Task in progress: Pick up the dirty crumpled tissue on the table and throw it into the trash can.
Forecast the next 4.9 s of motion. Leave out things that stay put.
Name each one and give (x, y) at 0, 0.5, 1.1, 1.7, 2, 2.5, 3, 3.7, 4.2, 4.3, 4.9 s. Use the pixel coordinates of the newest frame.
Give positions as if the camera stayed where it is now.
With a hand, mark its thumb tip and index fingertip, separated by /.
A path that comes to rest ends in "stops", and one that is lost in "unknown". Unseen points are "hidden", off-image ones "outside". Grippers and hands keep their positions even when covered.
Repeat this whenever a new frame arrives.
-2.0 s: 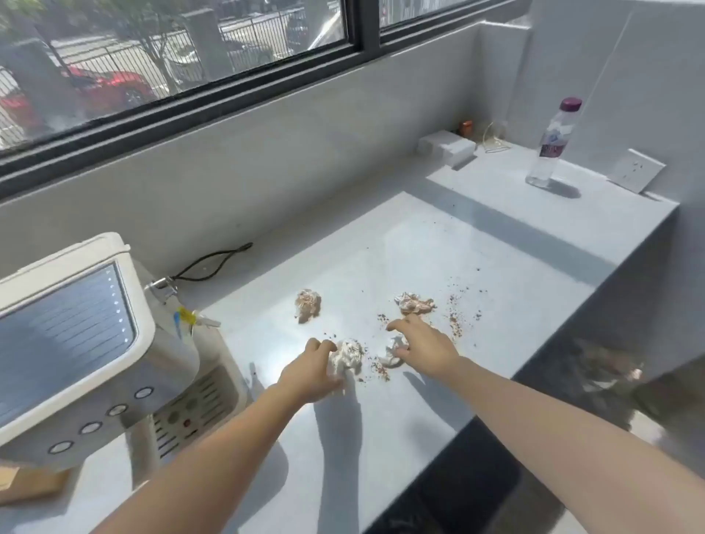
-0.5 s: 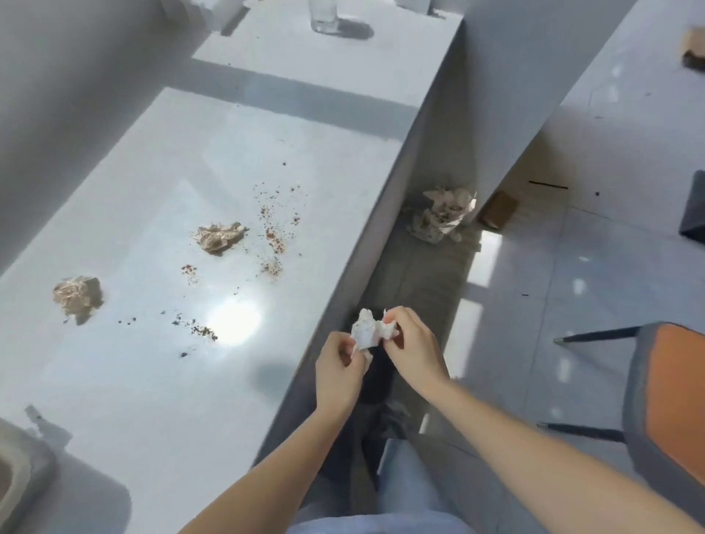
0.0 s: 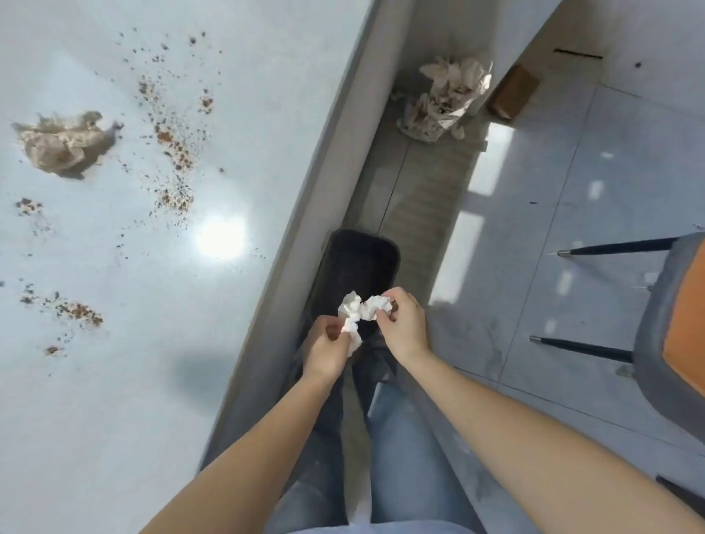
crumpled stained tissue: outside outside outside outside outside outside outside (363, 286) (357, 304) (358, 294) hidden
crumpled stained tissue: (64, 143) (64, 143) (64, 143) (64, 143) (57, 151) (58, 155) (65, 99) (387, 256) (374, 311) (379, 299) hidden
left hand: (346, 335)/(346, 326) (362, 296)/(349, 279) (331, 226)/(324, 150) outside outside outside outside (361, 297)/(359, 296) (348, 315)/(340, 304) (349, 307)/(338, 294) (391, 271)/(372, 244)
right hand: (382, 313)/(380, 303) (379, 313)/(381, 287) (304, 198)/(308, 194) (75, 161)/(43, 136) (65, 163)/(39, 132) (69, 156)/(43, 150) (50, 121)/(33, 114) (391, 278)/(384, 278) (382, 325)/(378, 309) (383, 325)/(383, 307) (420, 281)/(426, 254)

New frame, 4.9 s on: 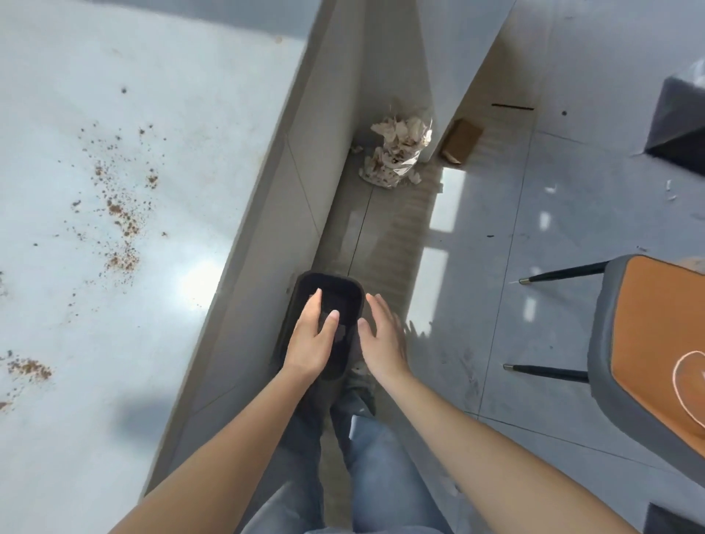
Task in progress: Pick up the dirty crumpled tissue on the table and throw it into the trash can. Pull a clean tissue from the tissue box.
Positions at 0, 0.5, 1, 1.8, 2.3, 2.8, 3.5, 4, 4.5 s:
left hand: (333, 310)/(317, 287) (255, 290)/(198, 228) unknown
right hand: (362, 317)/(368, 292) (292, 257)/(294, 187) unknown

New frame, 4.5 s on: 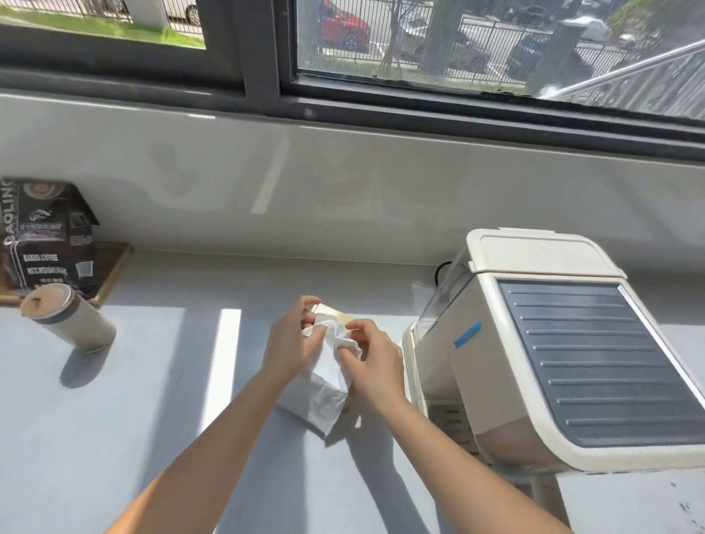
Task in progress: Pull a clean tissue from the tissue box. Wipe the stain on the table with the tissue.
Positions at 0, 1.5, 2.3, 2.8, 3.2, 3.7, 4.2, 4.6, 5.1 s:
white tissue sheet: (322, 377) (354, 385) outside outside outside outside outside outside (643, 505)
left hand: (319, 328)/(322, 307) (320, 339)/(343, 350) outside outside outside outside outside outside (664, 511)/(645, 473)
right hand: (342, 348)/(344, 331) (373, 371)/(365, 362) outside outside outside outside outside outside outside

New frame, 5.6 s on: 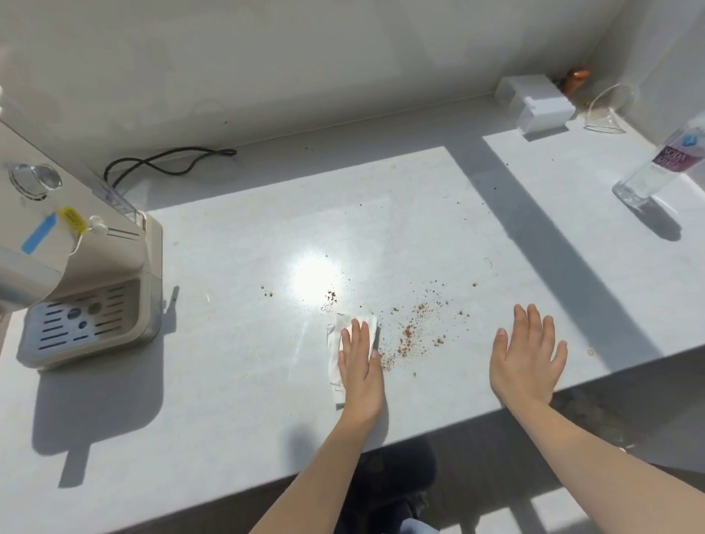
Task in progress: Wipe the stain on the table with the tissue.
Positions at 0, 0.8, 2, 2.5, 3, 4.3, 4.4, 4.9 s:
white tissue sheet: (348, 352) (217, 309) (209, 371) (225, 349) (266, 267) (249, 317) (256, 318) (367, 353)
left hand: (371, 347)/(362, 318) (221, 349)/(227, 305) (237, 371)/(216, 342) (248, 345)/(227, 321) (281, 271)/(276, 247) (241, 328)/(257, 301) (246, 330)/(264, 305) (374, 367)/(387, 339)

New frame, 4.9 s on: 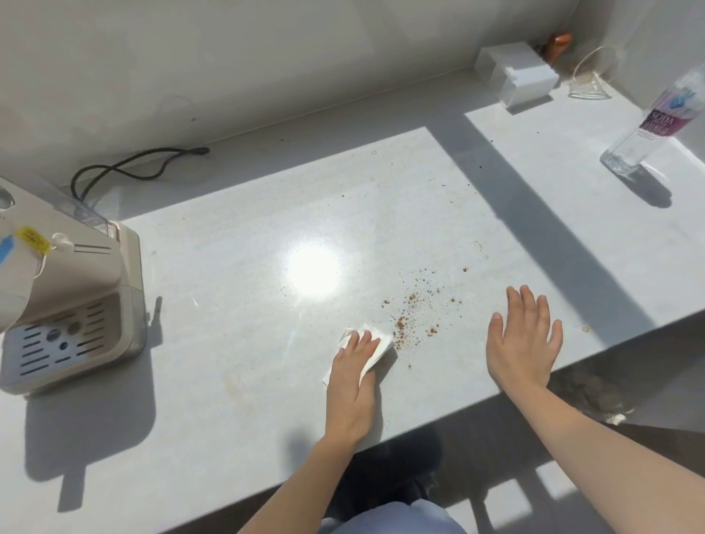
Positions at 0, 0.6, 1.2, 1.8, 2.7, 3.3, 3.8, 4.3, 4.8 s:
white tissue sheet: (359, 350) (252, 381) (267, 378) (265, 370) (323, 361) (204, 364) (306, 269) (329, 345) (143, 388)
left hand: (367, 364)/(379, 334) (240, 390)/(235, 360) (290, 392)/(253, 361) (289, 385)/(276, 357) (377, 383)/(331, 348) (248, 373)/(215, 349) (323, 307)/(318, 268) (352, 399)/(344, 347) (197, 392)/(158, 370)

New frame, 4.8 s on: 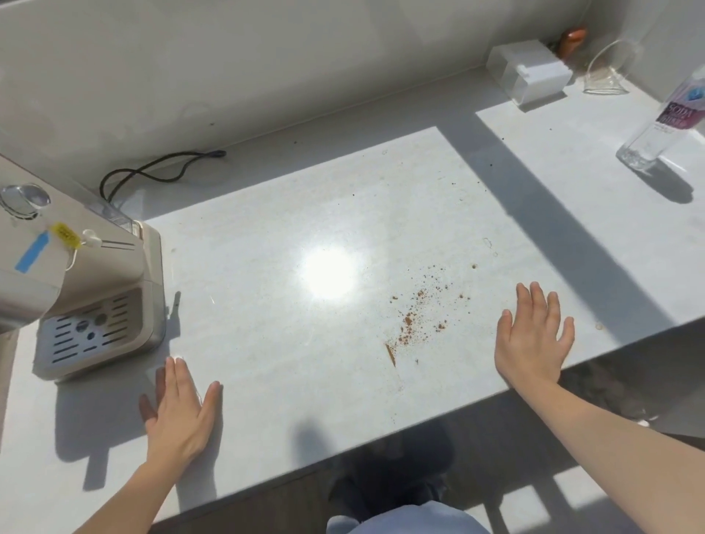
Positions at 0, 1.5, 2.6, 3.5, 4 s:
white tissue sheet: (162, 377) (388, 294) (435, 242) (473, 251) (480, 296)
left hand: (212, 381)/(175, 360) (439, 304)/(394, 281) (460, 282)/(446, 240) (440, 300)/(482, 264) (442, 339)/(489, 310)
right hand: (512, 316)/(526, 292) (512, 312)/(526, 290) (524, 296)/(538, 275) stops

